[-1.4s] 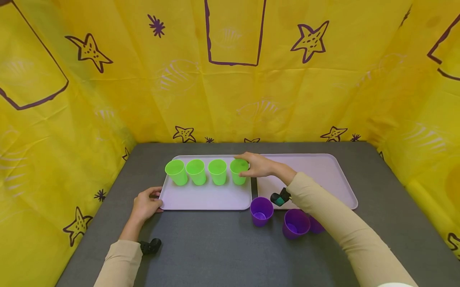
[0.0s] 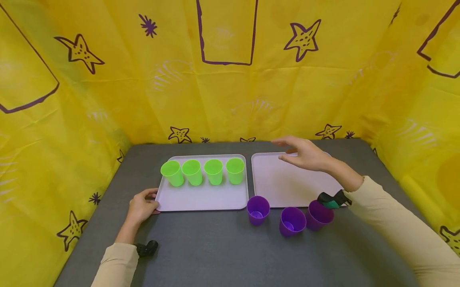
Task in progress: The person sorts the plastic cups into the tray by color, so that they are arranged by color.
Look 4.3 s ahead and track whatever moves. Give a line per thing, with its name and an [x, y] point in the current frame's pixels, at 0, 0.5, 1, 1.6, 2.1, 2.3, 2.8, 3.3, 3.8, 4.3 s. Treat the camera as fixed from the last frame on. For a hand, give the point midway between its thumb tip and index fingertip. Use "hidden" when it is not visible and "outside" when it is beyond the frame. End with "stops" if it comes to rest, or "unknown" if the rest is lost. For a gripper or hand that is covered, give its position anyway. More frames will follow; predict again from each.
left hand: [154, 199] [154, 199] [154, 199] [154, 199] [154, 199] [154, 199] [153, 199] [152, 198] [153, 192] [180, 191]
right hand: [275, 151] [310, 151] [337, 160] [346, 181] [346, 186] stops

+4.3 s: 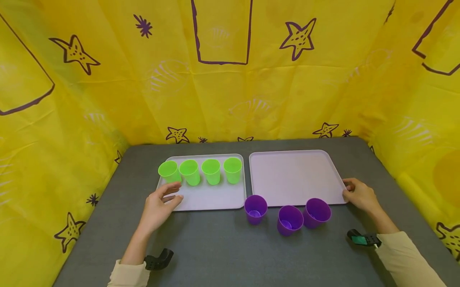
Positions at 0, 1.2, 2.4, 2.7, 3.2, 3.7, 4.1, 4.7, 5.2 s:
purple plastic cup: [255, 209] [255, 209] [256, 208] [256, 203] [262, 189] [266, 176] [267, 171] stops
left hand: [177, 191] [249, 204] [257, 208] [258, 203] [265, 188] [268, 173] [268, 167] [267, 164] [270, 163]

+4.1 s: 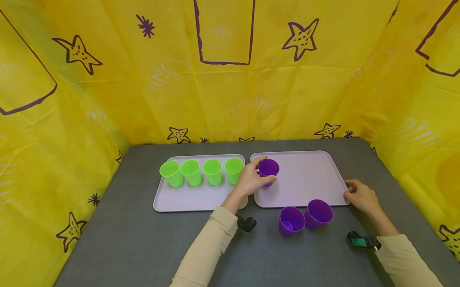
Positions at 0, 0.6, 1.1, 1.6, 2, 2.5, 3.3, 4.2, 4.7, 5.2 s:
left hand: [269, 167] [269, 164] [271, 164] [271, 163] [273, 158] [281, 162] [294, 200] [295, 221] stops

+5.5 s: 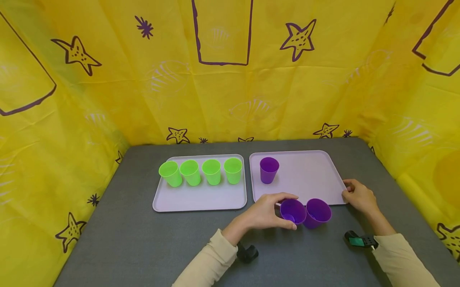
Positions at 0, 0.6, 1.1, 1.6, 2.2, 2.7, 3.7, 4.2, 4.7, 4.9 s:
purple plastic cup: [293, 213] [297, 193] [300, 180] [303, 177] [302, 174] [300, 171] stops
left hand: [296, 215] [301, 193] [303, 178] [305, 173] [303, 170] [300, 167] [302, 160] [313, 161] [319, 183] [320, 192]

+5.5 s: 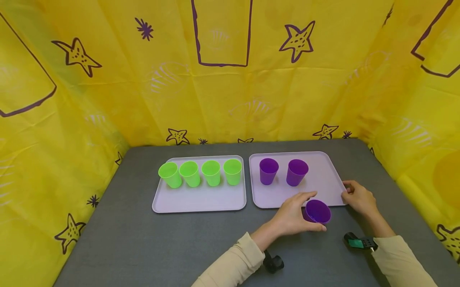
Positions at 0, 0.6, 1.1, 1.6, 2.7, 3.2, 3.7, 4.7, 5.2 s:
purple plastic cup: [316, 214] [316, 213] [318, 213] [326, 201] [328, 182] [327, 179] [327, 175] stops
left hand: [321, 211] [318, 215] [320, 216] [328, 205] [329, 183] [327, 180] [327, 175] [324, 179] [324, 192]

